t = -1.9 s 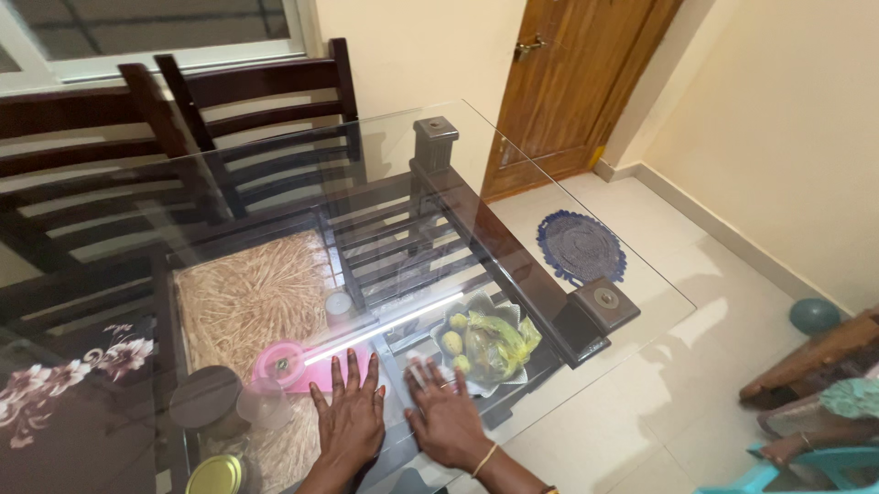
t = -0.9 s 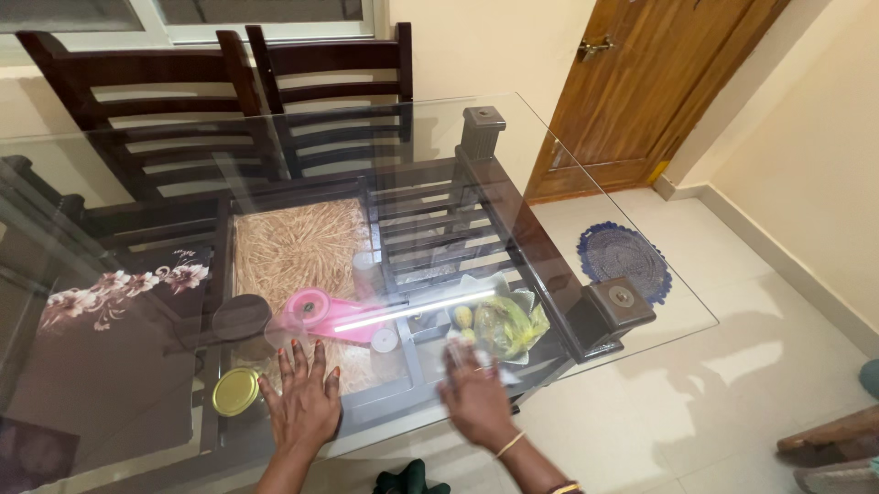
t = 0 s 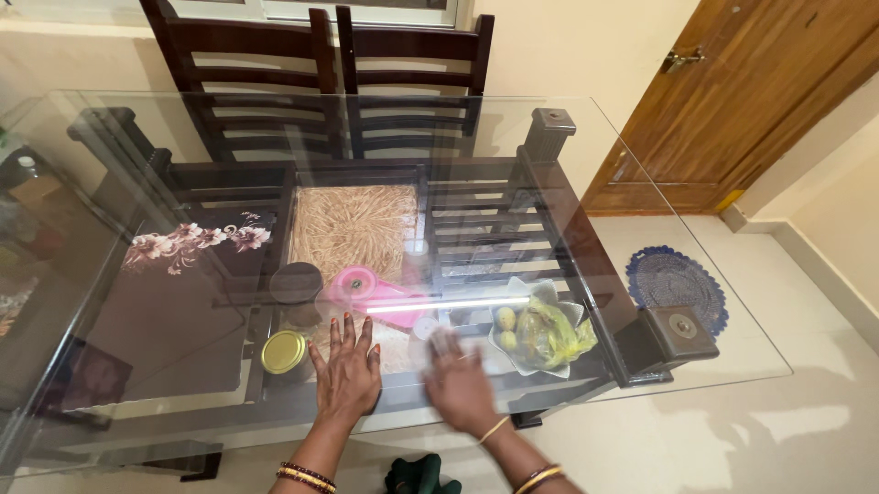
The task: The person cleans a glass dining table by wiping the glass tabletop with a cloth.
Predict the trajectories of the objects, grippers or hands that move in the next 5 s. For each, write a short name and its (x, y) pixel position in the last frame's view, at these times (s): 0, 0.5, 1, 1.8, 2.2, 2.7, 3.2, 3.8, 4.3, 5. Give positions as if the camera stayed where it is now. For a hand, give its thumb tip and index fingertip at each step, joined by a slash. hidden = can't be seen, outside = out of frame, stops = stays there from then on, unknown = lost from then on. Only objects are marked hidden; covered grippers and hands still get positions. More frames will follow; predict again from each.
small white wiping cloth: (439, 339) (587, 323) (362, 333) (491, 327) (258, 373) (443, 302) (357, 253) (376, 256) (464, 244) (332, 278)
left hand: (377, 350)/(366, 319) (371, 355)/(360, 320) (252, 348)/(236, 318) (216, 346)/(201, 315) (213, 347)/(197, 315) (213, 346)/(197, 316) (223, 334)/(210, 305) (197, 300)/(178, 274) (198, 300)/(179, 275) (173, 303)/(162, 277)
right hand: (421, 374)/(432, 336) (567, 337)/(582, 312) (341, 360)/(356, 324) (464, 338)/(487, 313) (229, 407)/(250, 365) (426, 316)/(443, 289) (334, 272)/(346, 246) (365, 303)/(368, 260) (445, 255)/(463, 236) (327, 299)/(326, 273)

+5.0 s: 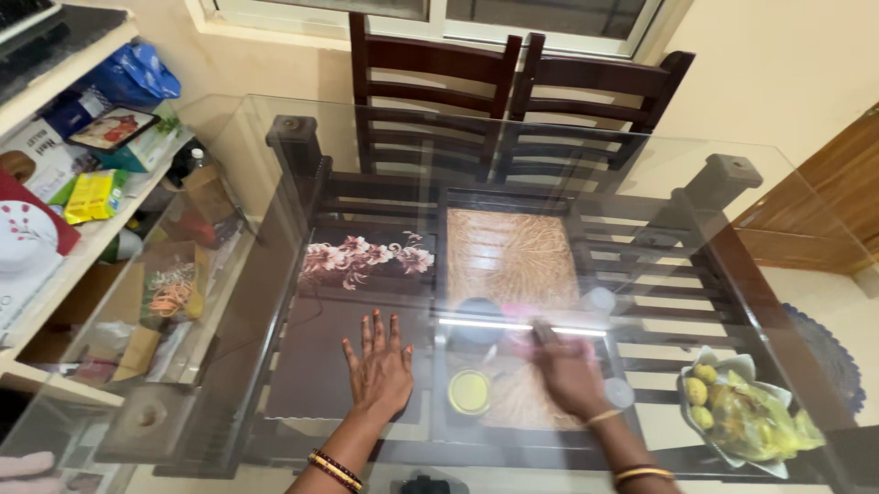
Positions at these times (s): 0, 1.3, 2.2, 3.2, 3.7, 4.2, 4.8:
small white wiping cloth: (547, 336) (474, 326) (389, 329) (480, 389) (652, 423) (441, 406) (477, 446)
left hand: (407, 347)/(391, 315) (259, 331)/(246, 301) (258, 331)/(245, 301) (313, 367)/(294, 334) (339, 411)/(322, 368) (331, 405)/(317, 368) (325, 408)/(314, 370)
right hand: (541, 358)/(537, 329) (455, 352)/(466, 320) (365, 352)/(387, 319) (457, 410)/(460, 372) (624, 430)/(643, 401) (414, 435)/(428, 395) (455, 479)/(453, 432)

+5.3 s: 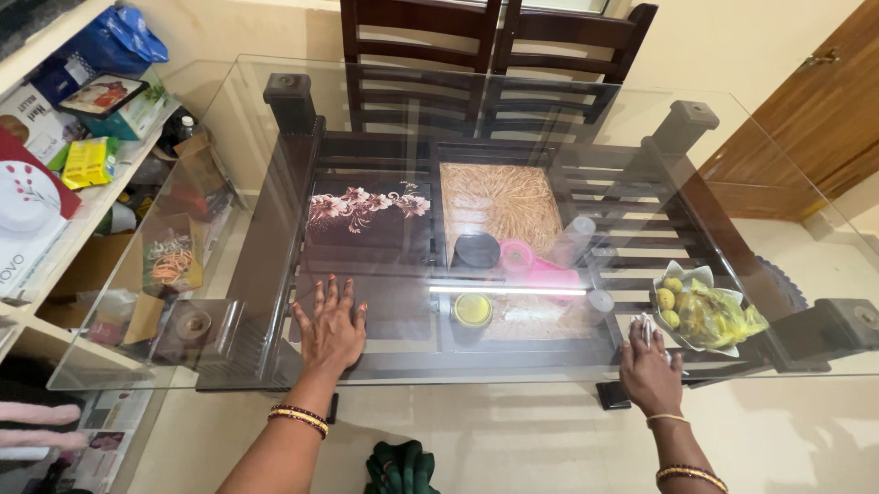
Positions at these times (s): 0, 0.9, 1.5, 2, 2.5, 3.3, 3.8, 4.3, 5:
small white wiping cloth: (646, 329) (410, 324) (183, 349) (382, 270) (221, 258) (376, 151) (239, 130) (235, 110) (184, 193)
left hand: (362, 307)/(348, 278) (274, 330)/(263, 299) (167, 333)/(158, 302) (176, 328)/(151, 292) (195, 251)/(175, 224) (211, 195)/(196, 174) (208, 192)/(194, 170) (209, 189)/(193, 170) (155, 193)/(134, 175)
right hand: (625, 345)/(636, 319) (385, 352)/(401, 319) (162, 391)/(165, 353) (358, 291)/(375, 261) (209, 291)/(210, 266) (356, 163)/(372, 152) (235, 150)/(234, 132) (229, 127)/(228, 112) (169, 226)/(160, 211)

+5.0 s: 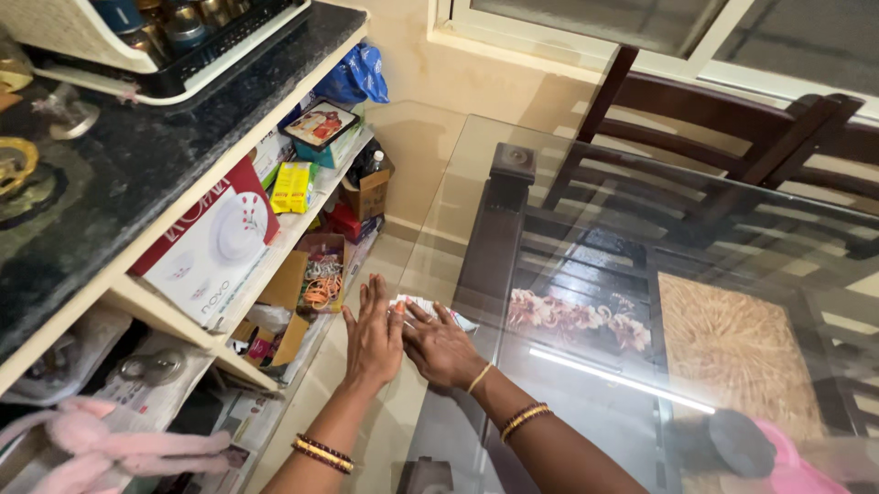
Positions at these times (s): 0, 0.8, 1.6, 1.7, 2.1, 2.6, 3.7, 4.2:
small white wiping cloth: (423, 309) outside outside outside outside outside (638, 400) (681, 474)
left hand: (400, 308)/(378, 276) (353, 401)/(333, 360) (396, 471)/(386, 416) (397, 470)/(387, 415) (397, 467)/(389, 416) (397, 469)/(392, 415) (394, 465)/(392, 414) (408, 449)/(399, 405)
right hand: (403, 349)/(393, 322) outside outside/(621, 486) outside/(628, 487) outside/(452, 492) outside (613, 418)/(628, 386) outside/(675, 460)

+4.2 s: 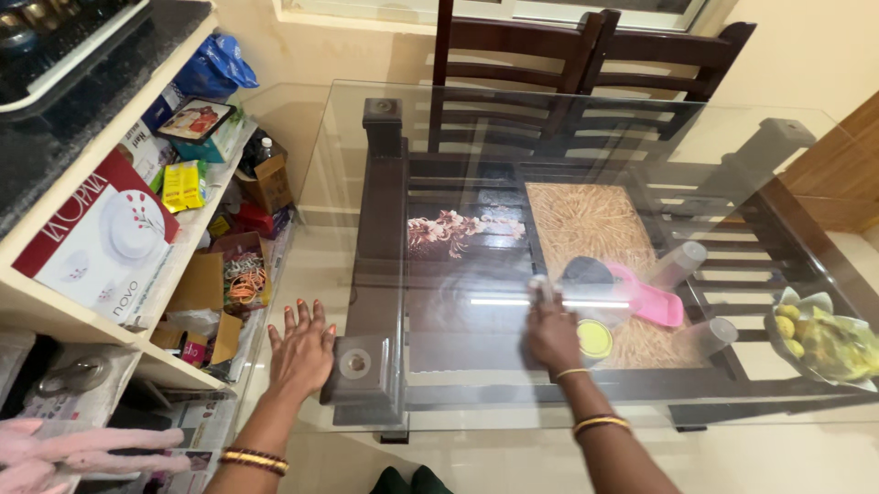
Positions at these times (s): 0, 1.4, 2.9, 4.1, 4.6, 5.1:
small white wiping cloth: (541, 291) (522, 332) (478, 324) (655, 278) (659, 241) (536, 232)
left hand: (332, 329)/(318, 302) (434, 335)/(425, 306) (428, 336)/(421, 308) (548, 286)/(531, 258) (559, 278)/(536, 253) (553, 285)/(532, 256)
right hand: (531, 312)/(537, 284) (518, 367)/(515, 332) (463, 358)/(464, 326) (641, 295)/(643, 272) (641, 254)/(647, 236) (536, 250)/(523, 233)

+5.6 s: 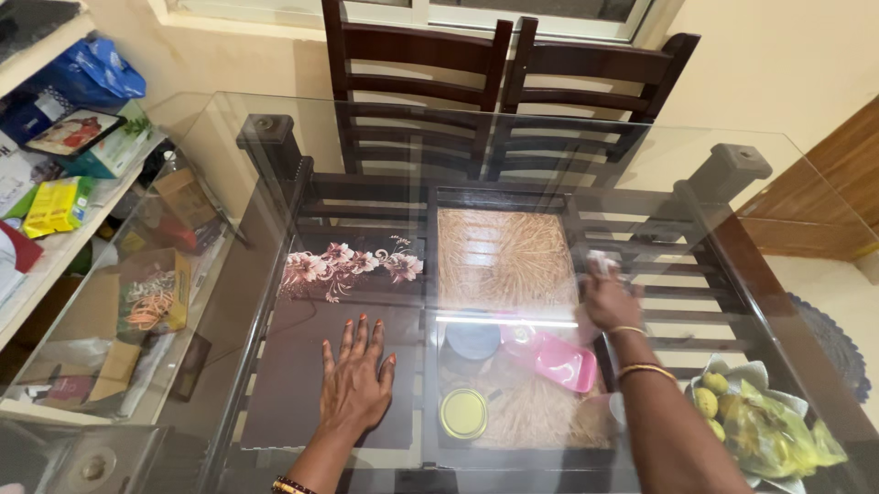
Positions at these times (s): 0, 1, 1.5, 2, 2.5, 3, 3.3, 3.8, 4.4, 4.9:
small white wiping cloth: (602, 265) (454, 401) (630, 440) (426, 469) outside (811, 482) (770, 434) (622, 426) (793, 379) (614, 349)
left hand: (391, 358)/(377, 322) (386, 357)/(372, 320) (383, 359)/(372, 322) (419, 394)/(391, 332) (527, 449)/(504, 396) (591, 468)/(562, 414) (592, 467)/(562, 415) (577, 459)/(563, 412) (577, 413)/(553, 367) (574, 340)/(559, 306)
right hand: (587, 280)/(590, 261) (443, 435)/(443, 391) (603, 456)/(622, 420) outside/(412, 464) outside/(546, 487) outside/(792, 460) (746, 452)/(752, 418) (616, 466)/(598, 421) (771, 390)/(778, 365) (608, 378)/(598, 346)

